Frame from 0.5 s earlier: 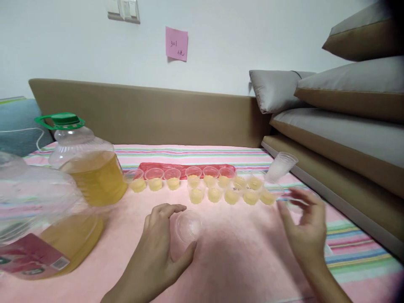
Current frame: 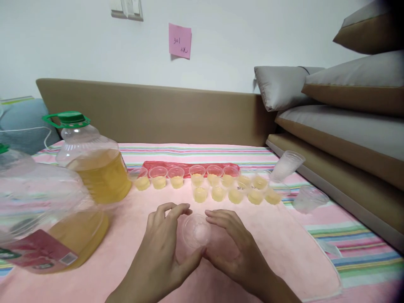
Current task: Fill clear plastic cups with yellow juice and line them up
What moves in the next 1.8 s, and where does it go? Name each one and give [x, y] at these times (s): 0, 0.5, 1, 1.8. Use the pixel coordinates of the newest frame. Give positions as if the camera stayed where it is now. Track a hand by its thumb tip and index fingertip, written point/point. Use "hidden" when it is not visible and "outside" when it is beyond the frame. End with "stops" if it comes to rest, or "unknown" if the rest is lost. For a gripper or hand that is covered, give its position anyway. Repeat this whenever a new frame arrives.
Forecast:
empty clear plastic cup: [196, 232] [199, 235] [202, 228] [203, 227]
left hand: [195, 243]/[190, 211] [199, 243]/[196, 213] [178, 216]/[177, 203] [179, 214]/[176, 208]
right hand: [207, 246]/[208, 221] [209, 244]/[209, 223] [208, 238]/[214, 215] [205, 238]/[218, 209]

